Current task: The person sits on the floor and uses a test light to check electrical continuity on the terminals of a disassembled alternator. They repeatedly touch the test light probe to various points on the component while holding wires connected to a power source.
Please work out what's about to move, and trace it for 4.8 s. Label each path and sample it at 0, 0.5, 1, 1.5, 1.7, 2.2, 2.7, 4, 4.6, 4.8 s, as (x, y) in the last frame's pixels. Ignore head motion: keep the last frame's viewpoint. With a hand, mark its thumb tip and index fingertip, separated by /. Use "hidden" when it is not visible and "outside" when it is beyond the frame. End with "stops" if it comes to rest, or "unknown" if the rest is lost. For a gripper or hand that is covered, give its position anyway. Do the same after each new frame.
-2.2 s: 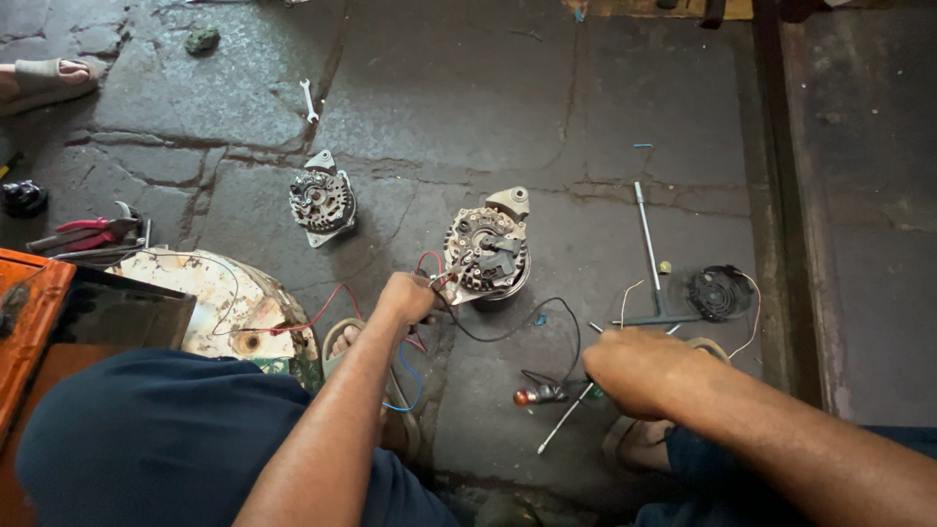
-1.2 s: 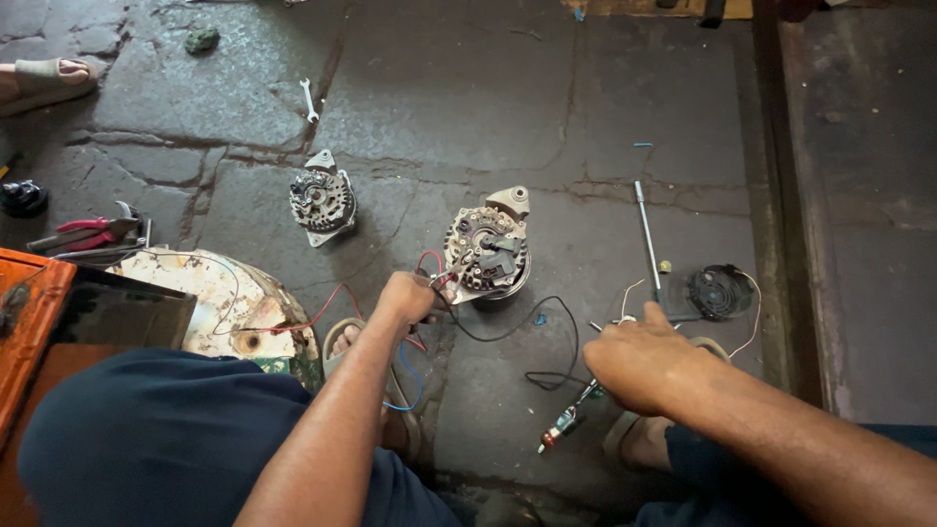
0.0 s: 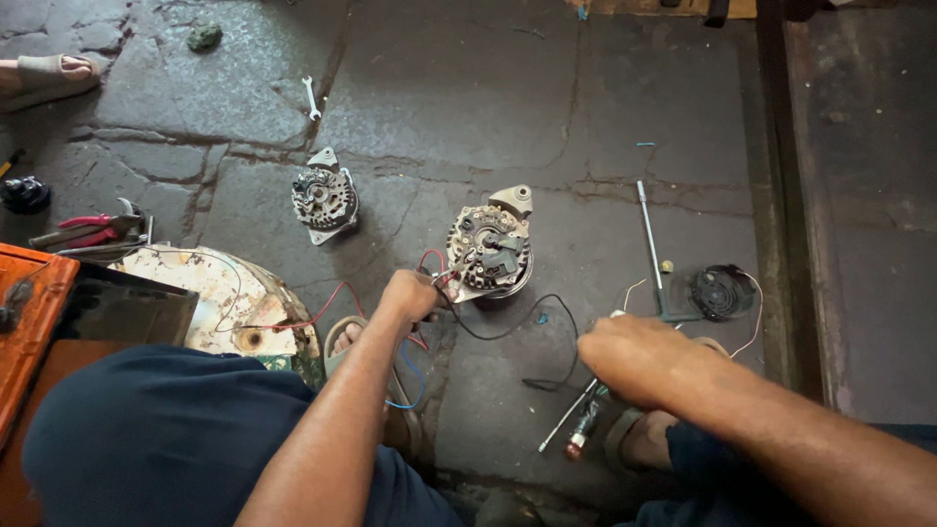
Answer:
test light with orange bulb and wire lead: (591, 414) (660, 132) (743, 77) (703, 156) (752, 165) (627, 270) (581, 252) (577, 250) stops
left hand: (443, 296)/(447, 299) (444, 291)/(445, 293) (450, 302)/(453, 302) (450, 298)/(442, 301) (461, 298)/(452, 307) (462, 297)/(450, 301) (457, 301)/(452, 309) stops
right hand: (619, 370)/(612, 371) (676, 222)/(685, 210) (644, 184)/(641, 168) (593, 217)/(596, 206) (598, 229)/(606, 224) (550, 266)/(554, 259) (516, 272)/(521, 267) stops

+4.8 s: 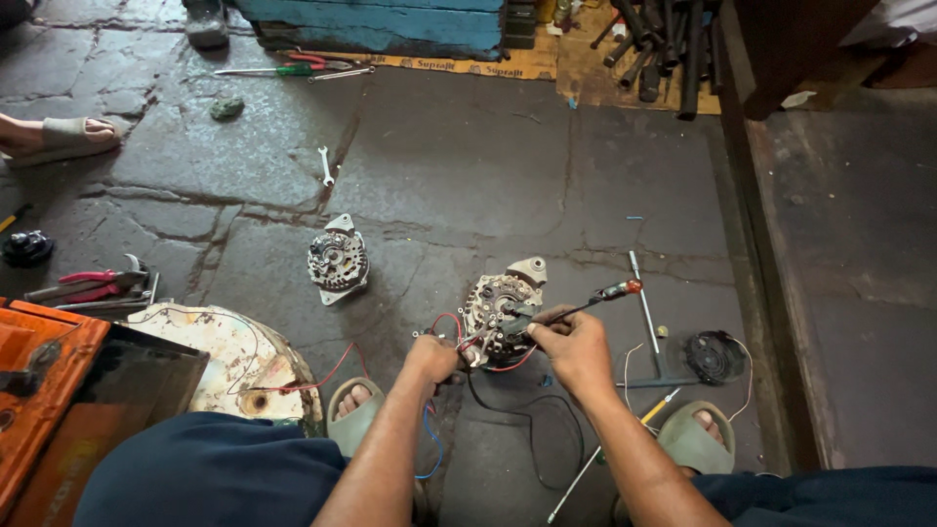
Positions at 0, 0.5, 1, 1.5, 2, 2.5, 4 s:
test light with orange bulb and wire lead: (589, 303) (566, 299) (572, 302) (577, 308) (578, 299) stops

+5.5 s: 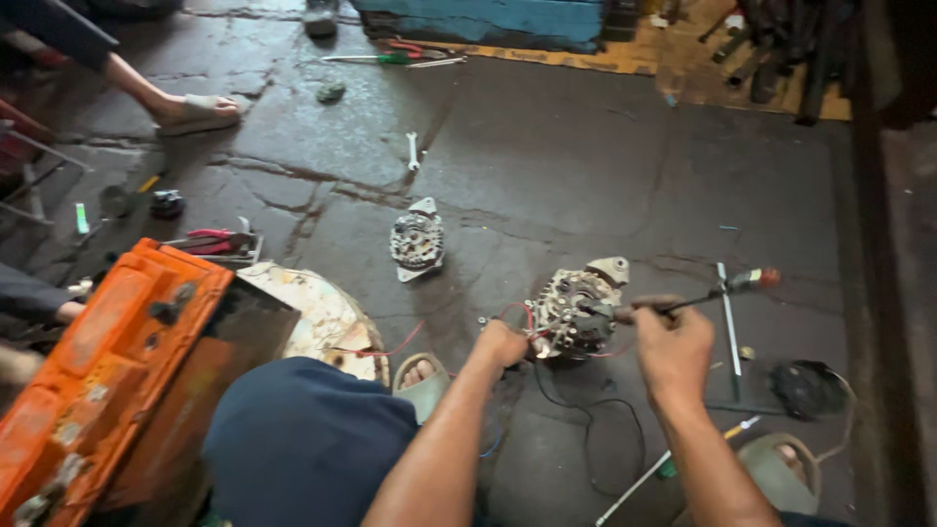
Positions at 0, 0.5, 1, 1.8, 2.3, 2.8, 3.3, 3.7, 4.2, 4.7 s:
test light with orange bulb and wire lead: (717, 293) hidden hidden hidden hidden (680, 296) (681, 309) (672, 307) (671, 305) (652, 297)
left hand: (528, 342)/(520, 347) (511, 341)/(508, 350) (500, 336)/(499, 344) (472, 333)/(472, 331) (491, 337)/(491, 345) (527, 343)/(520, 346) (529, 340)/(521, 340) stops
right hand: (640, 308)/(633, 303) (805, 398)/(826, 390) (763, 374)/(763, 361) (766, 356)/(761, 347) (837, 365)/(829, 362) (674, 308)/(657, 304) (639, 307)/(639, 309) (630, 308)/(632, 310) (629, 310)/(629, 310) (614, 306)/(625, 304)

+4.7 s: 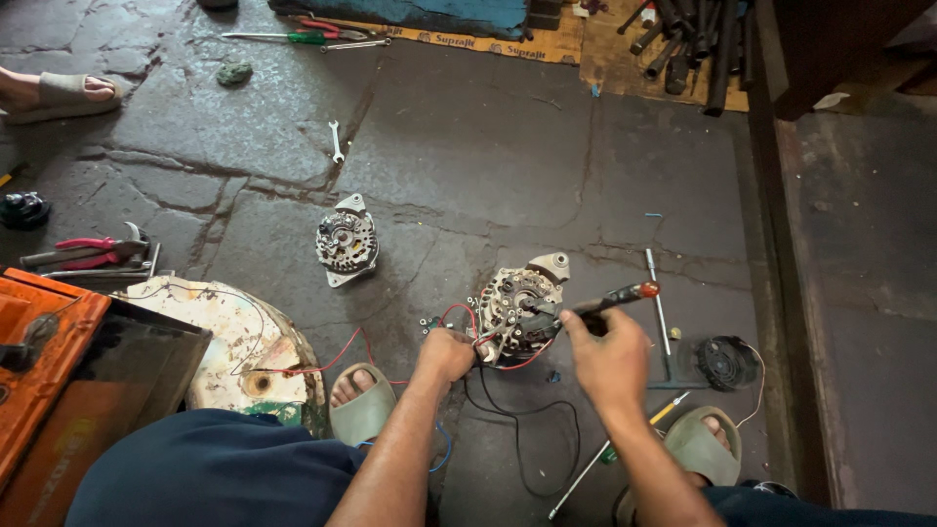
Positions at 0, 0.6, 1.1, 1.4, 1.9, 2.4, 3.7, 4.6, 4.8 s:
test light with orange bulb and wire lead: (605, 303) (579, 306) (611, 328) (642, 321) (659, 391) (603, 383) (594, 409) (586, 418) (586, 420)
left hand: (485, 351)/(478, 348) (484, 352)/(475, 346) (484, 352)/(475, 348) (479, 350)/(475, 344) (466, 344)/(469, 346) (473, 345)/(476, 334) stops
right hand: (567, 314)/(577, 311) (548, 327)/(554, 318) (553, 345)/(558, 317) (572, 328)/(570, 321) (613, 398)/(591, 376) (591, 374)/(547, 335) (566, 392)/(544, 347) (555, 403)/(540, 354) (555, 404)/(541, 353)

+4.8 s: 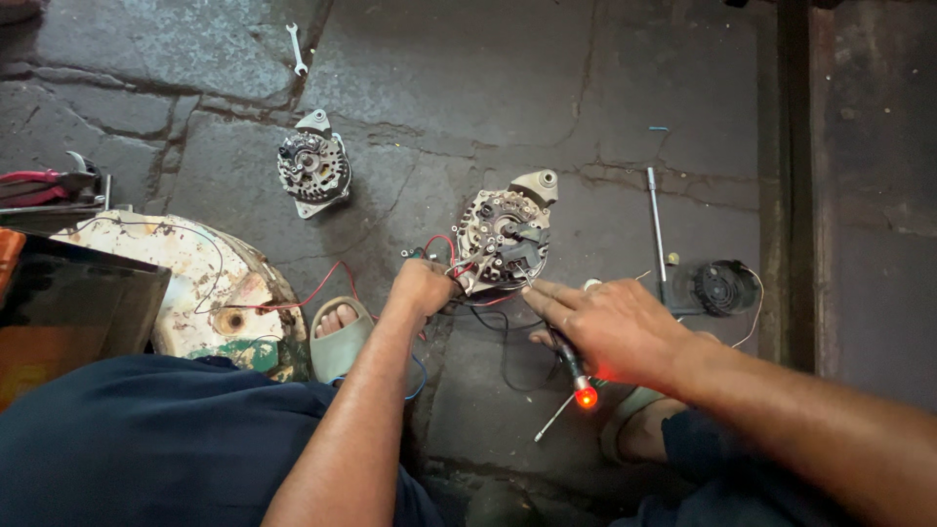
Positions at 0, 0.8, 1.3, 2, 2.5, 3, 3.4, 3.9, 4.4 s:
right hand: (538, 342)/(525, 289) (535, 339)/(530, 292) (538, 335)/(526, 285) (558, 337)/(525, 280) (576, 344)/(522, 280) (568, 342)/(522, 280) (558, 339)/(521, 279) stops

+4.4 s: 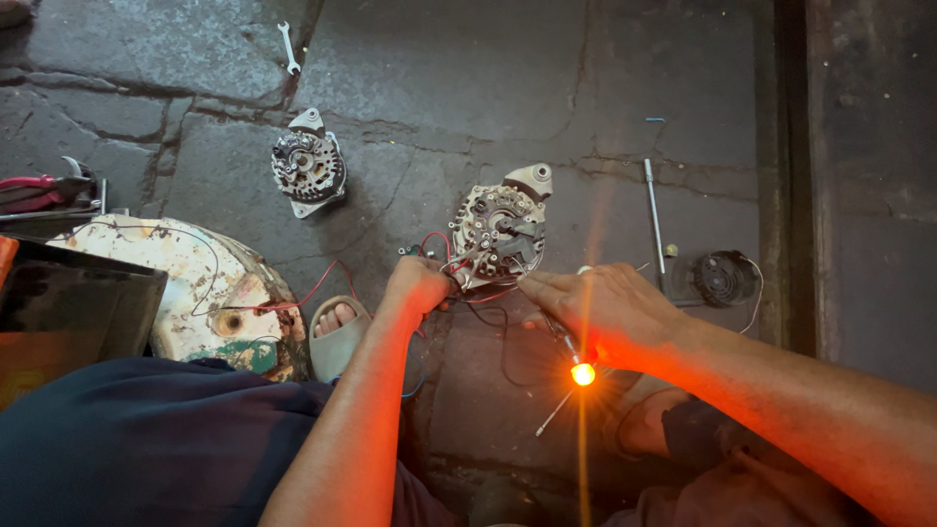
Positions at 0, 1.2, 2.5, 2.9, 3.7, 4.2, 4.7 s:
test light with orange bulb and wire lead: (565, 343) (566, 315) (554, 270) (565, 314) (595, 381) (601, 390) (604, 389)
right hand: (553, 330)/(521, 276) (529, 304)/(519, 269) (527, 278)/(509, 258) (552, 307)/(519, 274) (647, 388)/(640, 378) (635, 399)/(650, 385) (641, 400)/(655, 384)

